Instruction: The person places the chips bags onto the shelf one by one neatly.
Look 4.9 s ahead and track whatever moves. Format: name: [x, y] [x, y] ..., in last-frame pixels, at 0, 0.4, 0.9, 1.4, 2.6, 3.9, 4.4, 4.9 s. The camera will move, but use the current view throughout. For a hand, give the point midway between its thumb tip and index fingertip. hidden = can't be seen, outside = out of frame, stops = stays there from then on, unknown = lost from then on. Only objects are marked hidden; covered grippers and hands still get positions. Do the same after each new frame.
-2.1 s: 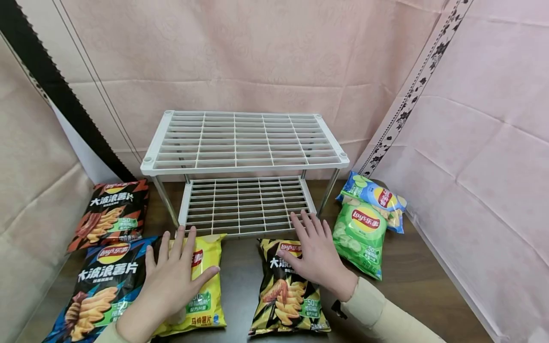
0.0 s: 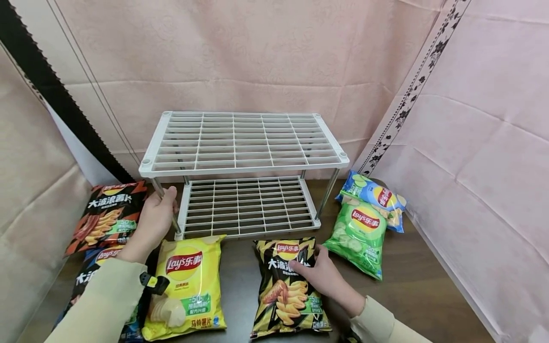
black and gold chips bag: [288, 287] [288, 288] [287, 288] [287, 287] [280, 288] [273, 231] [262, 205] [262, 201]
right hand: [303, 252] [298, 257] [298, 254] [295, 252] [282, 265] [292, 213] [279, 189] [277, 190]

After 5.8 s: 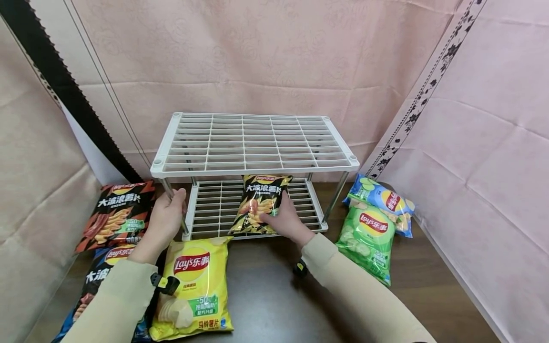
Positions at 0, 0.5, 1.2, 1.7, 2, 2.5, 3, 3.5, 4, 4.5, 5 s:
black and gold chips bag: [261, 204] [234, 203] [216, 205] stops
right hand: [271, 201] [246, 198] [230, 200] [236, 206] [254, 214] [297, 226] [339, 224] [369, 221] [378, 227] [381, 231] [371, 232]

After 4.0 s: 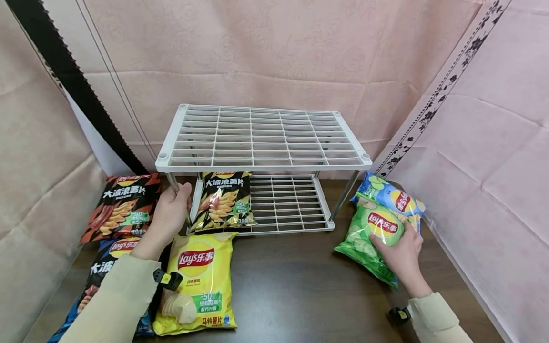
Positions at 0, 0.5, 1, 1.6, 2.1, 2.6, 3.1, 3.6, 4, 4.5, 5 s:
green chips bag: [375, 240] [374, 240] [374, 240] [373, 239] [367, 250] [355, 263] [351, 269] [341, 259] [324, 242] [299, 221] [283, 199]
right hand: [387, 228] [390, 232] [380, 233] [381, 231] [374, 242] [363, 253] [363, 264] [354, 252] [334, 241] [310, 216] [291, 188]

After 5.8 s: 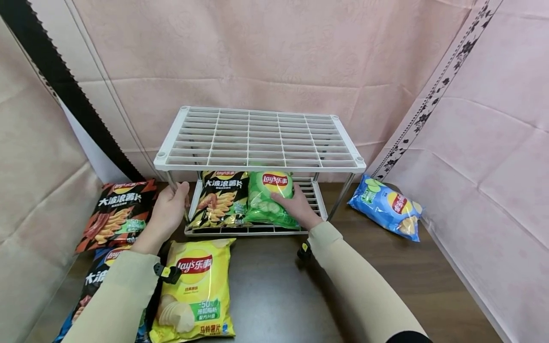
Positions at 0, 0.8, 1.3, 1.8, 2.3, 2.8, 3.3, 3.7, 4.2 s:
right hand: [276, 189] [277, 189] [281, 191] [299, 211] [330, 230] [359, 216] [399, 209] [420, 221] [412, 224]

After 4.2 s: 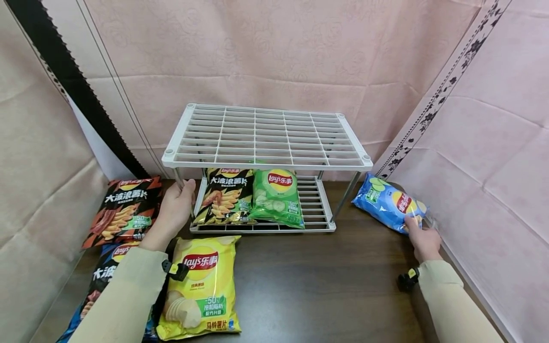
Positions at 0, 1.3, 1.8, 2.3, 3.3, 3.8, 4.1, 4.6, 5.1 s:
light blue lime chips bag: [391, 204] [395, 203] [387, 215] [379, 226] [374, 225] stops
right hand: [416, 223] [414, 212] unknown

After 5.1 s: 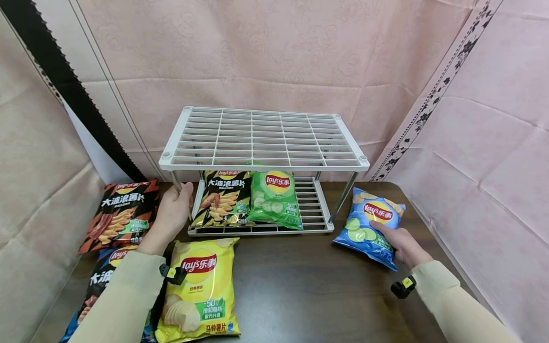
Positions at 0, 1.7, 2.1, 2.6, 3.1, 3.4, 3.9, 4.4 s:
light blue lime chips bag: [372, 226] hidden [390, 234] [372, 253] [355, 258] [343, 259] [327, 251] [317, 238]

